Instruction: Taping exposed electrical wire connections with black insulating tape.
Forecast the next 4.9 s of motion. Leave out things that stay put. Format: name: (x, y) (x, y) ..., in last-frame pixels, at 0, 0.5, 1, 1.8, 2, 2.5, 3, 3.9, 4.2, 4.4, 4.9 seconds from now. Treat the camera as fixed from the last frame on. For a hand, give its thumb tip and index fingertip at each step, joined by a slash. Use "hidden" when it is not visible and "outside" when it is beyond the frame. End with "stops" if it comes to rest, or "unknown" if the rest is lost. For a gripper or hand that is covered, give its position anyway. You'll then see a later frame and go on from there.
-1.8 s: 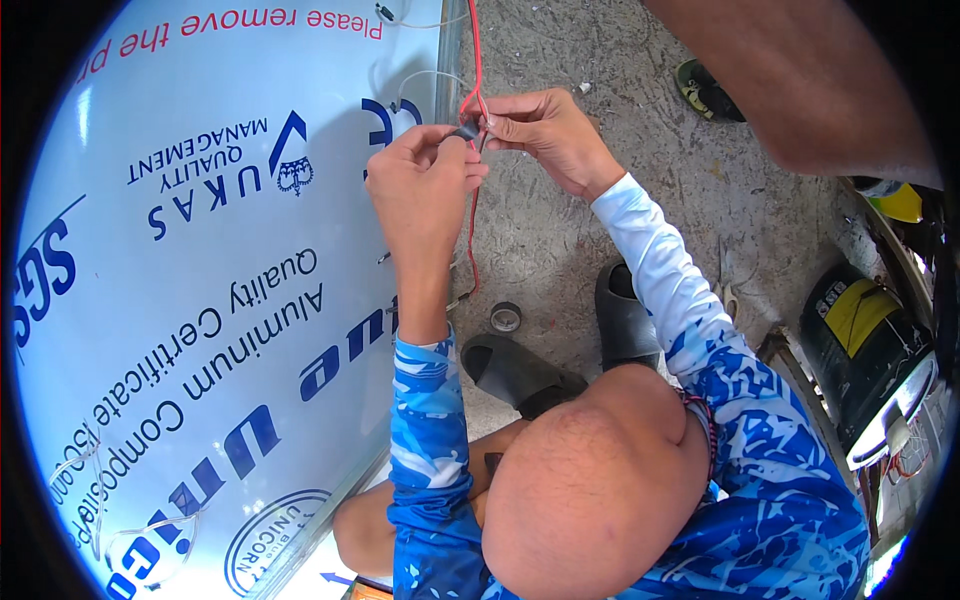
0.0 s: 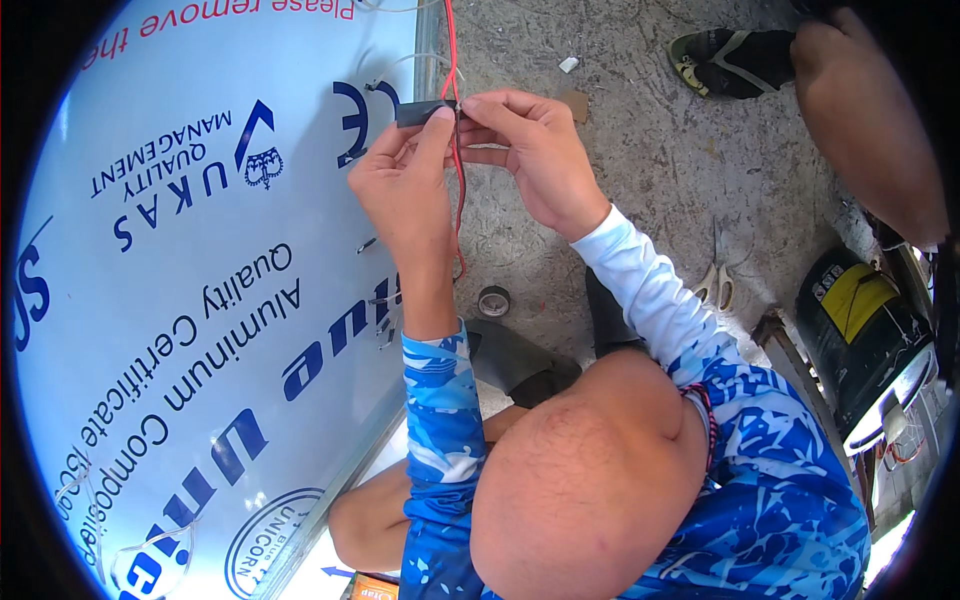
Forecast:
strip of black insulating tape: (425, 112) (446, 111) (439, 113) (426, 107) (422, 104) (411, 104) (420, 104) (406, 79) (393, 85) (395, 82) (417, 92)
red and black electrical wire: (456, 138) (461, 92) (461, 88) (456, 97) (453, 93) (434, 122) (438, 64) (428, 68) (426, 81) (424, 80) (397, 119)
left hand: (443, 113)/(442, 112) (472, 121)/(469, 122) (467, 113)/(466, 123) (448, 108)/(448, 122) (446, 106)/(446, 121) (456, 116)/(445, 117) (443, 120)/(434, 120) (422, 106)/(408, 96) (410, 105)/(401, 94) (407, 102)/(397, 90) (421, 103)/(399, 82)
right hand: (475, 101)/(459, 109) (494, 100)/(477, 109) (492, 102)/(475, 114) (466, 112)/(454, 82) (460, 105)/(445, 85) (447, 101)/(428, 87) (445, 105)/(428, 85) (436, 95)/(424, 73) stops

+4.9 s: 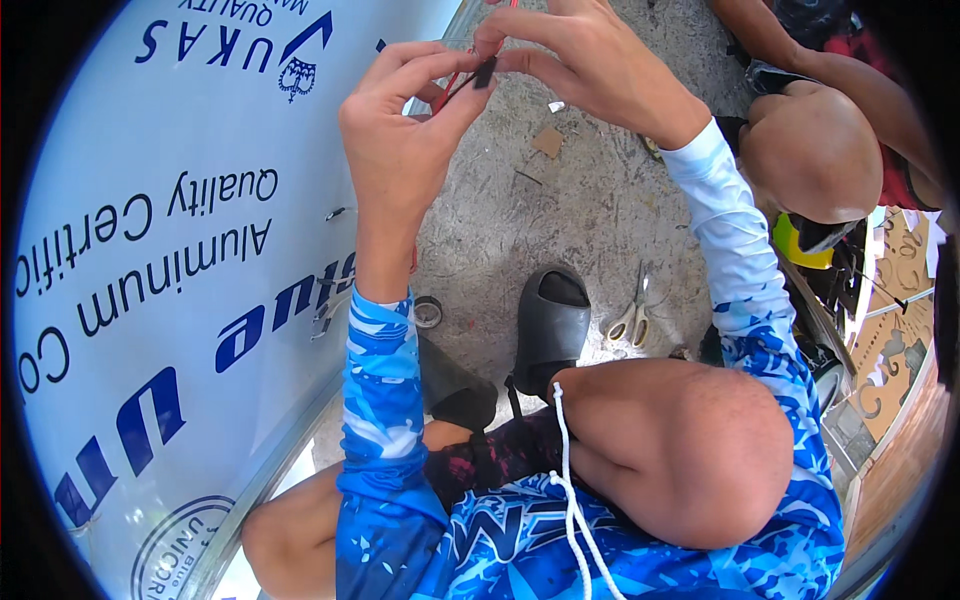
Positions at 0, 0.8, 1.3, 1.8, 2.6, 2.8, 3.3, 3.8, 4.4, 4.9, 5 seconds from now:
strip of black insulating tape: (485, 72) (490, 84) (493, 90) (487, 95) (492, 91) (491, 87) (473, 72) (472, 87) (482, 96) stops
red and black electrical wire: (454, 87) (506, 62) (476, 71) (477, 79) (501, 82) (499, 99) (465, 102) (473, 110) (478, 128) stops
left hand: (483, 83)/(475, 57) (502, 99)/(499, 98) (481, 101)/(477, 86) (486, 110)/(477, 98) (483, 91)/(483, 101) (481, 86)/(489, 94) (461, 75)/(459, 74) (458, 83)/(453, 86) stops
right hand: (507, 82)/(496, 61) (508, 81)/(496, 96) (509, 96)/(495, 80) (497, 98)/(487, 78) (498, 107)/(493, 89) (503, 107)/(495, 88) (510, 77)/(493, 75) (491, 89)/(481, 89) (496, 104)/(492, 100) stops

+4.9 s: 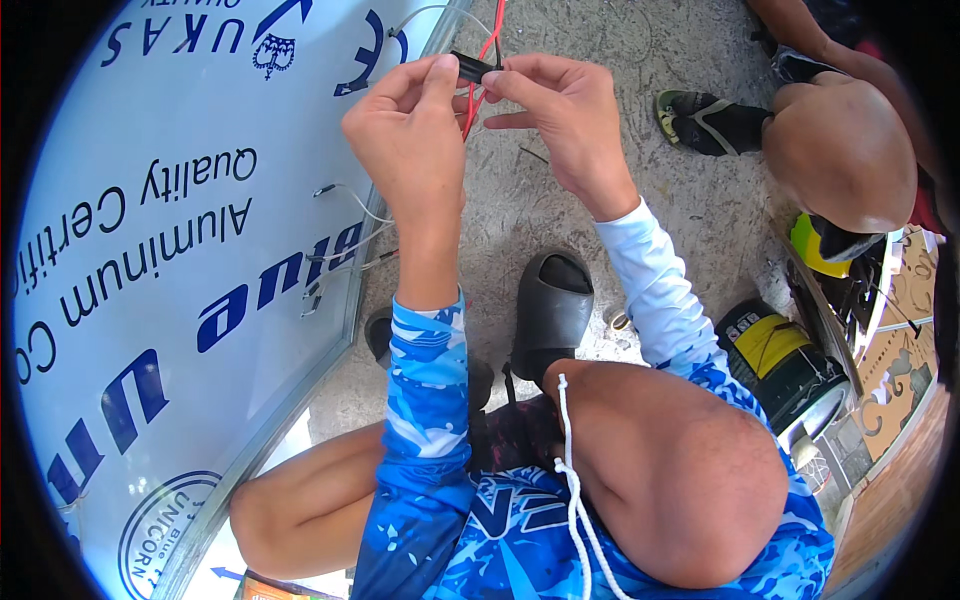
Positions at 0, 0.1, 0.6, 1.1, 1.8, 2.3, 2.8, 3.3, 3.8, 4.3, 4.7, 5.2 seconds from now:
strip of black insulating tape: (474, 69) (474, 69) (476, 70) (474, 55) (459, 62) (460, 58) (444, 48) (438, 52) (416, 50) (413, 53) (429, 45) (458, 61)
red and black electrical wire: (474, 102) (474, 102) (473, 104) (478, 88) (461, 94) (464, 89) (458, 87) (450, 88) (434, 86) (433, 89) (430, 31) (446, 24)
left hand: (452, 61)/(449, 62) (449, 61)/(449, 63) (441, 60)/(446, 63) (452, 52)/(459, 59) (429, 54)/(438, 58) (432, 51)/(443, 54) (418, 47)/(429, 47) (408, 52)/(420, 51) (389, 50)/(400, 46) (389, 56)/(401, 51) (422, 61)/(423, 55) (488, 88)/(488, 57)
right hand: (494, 75)/(487, 71) (494, 75)/(486, 72) (499, 77)/(488, 72) (497, 60)/(482, 60) (487, 65)/(474, 61) (487, 63)/(470, 59) (480, 56)/(463, 46) (470, 55)/(451, 50) (457, 44)/(432, 45) (441, 50)/(427, 53) (465, 36)/(441, 39) (477, 32)/(453, 39)

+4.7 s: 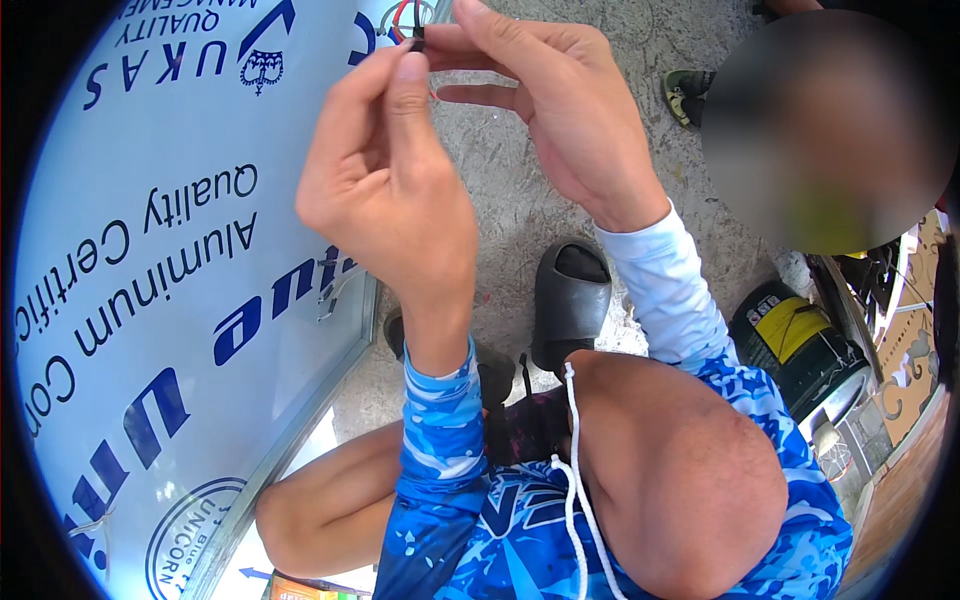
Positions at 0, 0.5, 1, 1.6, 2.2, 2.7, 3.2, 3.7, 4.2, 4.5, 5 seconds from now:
strip of black insulating tape: (415, 45) (449, 58) (469, 34) (449, 33) (443, 31) (440, 41) (400, 24) (420, 36) (428, 46) (421, 42) (409, 31)
red and black electrical wire: (415, 30) (433, 21) (444, 33) (440, 38) (436, 38) (430, 76) (419, 70) (445, 74) (441, 80) (428, 82) (414, 86)
left hand: (409, 62)/(411, 56) (483, 83)/(480, 52) (451, 66)/(436, 48) (433, 52)/(433, 35) (430, 49)/(427, 37) (409, 32)/(438, 39) (380, 35)/(395, 29) (400, 44)/(414, 36) (405, 21)/(422, 34) (395, 23)/(410, 42) (385, 15)/(401, 34)
right hand: (452, 32)/(430, 37) (465, 27)/(443, 36) (463, 39)/(447, 34) (465, 31)/(447, 16) (457, 32)/(440, 18) (456, 43)/(430, 35) (421, 24)/(437, 6) (440, 35)/(425, 23) (444, 33)/(440, 24) (446, 39)/(438, 34) (415, 41)/(403, 34)

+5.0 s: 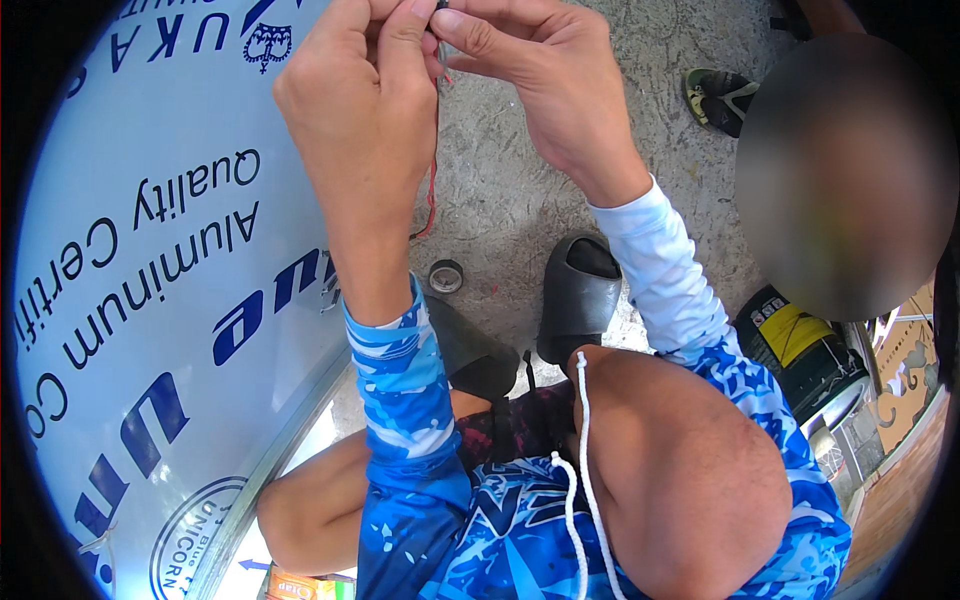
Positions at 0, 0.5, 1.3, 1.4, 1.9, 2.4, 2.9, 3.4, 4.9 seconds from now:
strip of black insulating tape: (438, 7) (410, 22) (448, 31) (432, 35) (422, 34) (436, 27) (465, 13) (455, 13) hidden
red and black electrical wire: (439, 67) (420, 70) (449, 70) (443, 74) (432, 75) (438, 69) (443, 64) (441, 48) (458, 41)
left hand: outside/(430, 10) (383, 10)/(390, 13) (425, 15)/(424, 22) (408, 18)/(415, 22) (406, 20)/(412, 26) (417, 15)/(420, 12) (462, 49)/(446, 28) (461, 39)/(433, 21) (459, 57)/(449, 40)
right hand: (443, 19)/(428, 12) (444, 8)/(414, 18) (460, 16)/(431, 23) (458, 20)/(427, 24) (448, 20)/(422, 17) (481, 10)/(442, 9) (470, 20)/(438, 21) (479, 3)/(438, 6) outside/(445, 14)

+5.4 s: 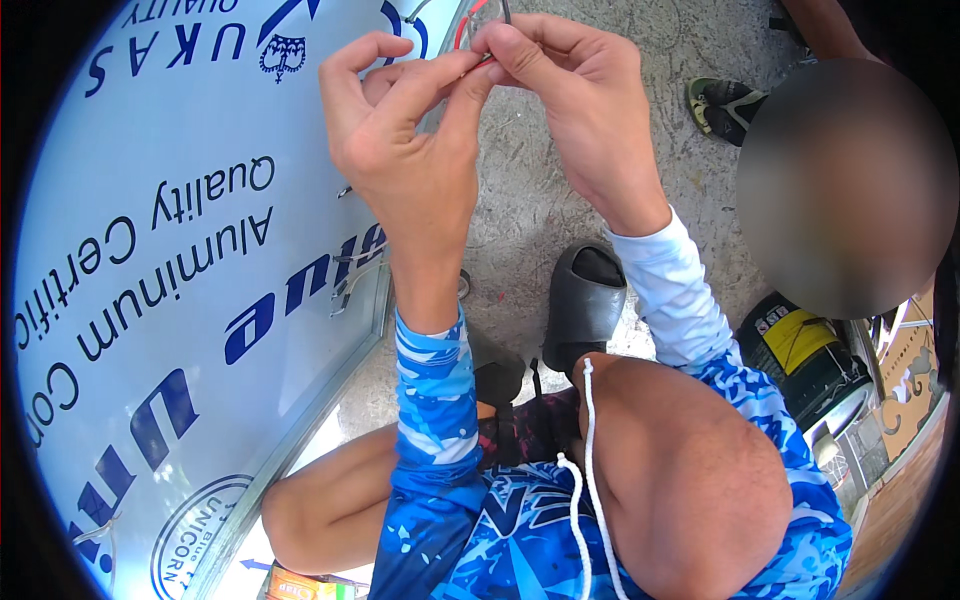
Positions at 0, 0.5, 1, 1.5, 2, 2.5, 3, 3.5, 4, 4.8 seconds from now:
red and black electrical wire: (483, 57) (498, 73) (502, 90) (500, 63) (502, 67) (504, 63) (510, 51) (510, 64) (501, 61) (503, 79)
left hand: (481, 69)/(468, 54) (539, 183)/(536, 139) (660, 549)/(627, 536) (642, 528)/(613, 532) (627, 540)/(592, 541) (589, 556)/(553, 545) (575, 560)/(539, 539) (559, 559)/(532, 545) (557, 539)/(530, 538) (539, 542)/(503, 529)
right hand: (492, 34)/(474, 46) (529, 37)/(507, 50) (529, 54)/(511, 64) (527, 31)/(503, 31) (520, 36)/(504, 31) (514, 26)/(516, 10) outside/(519, 2) (518, 7)/(534, 0) outside/(518, 0) (534, 15)/(501, 13)

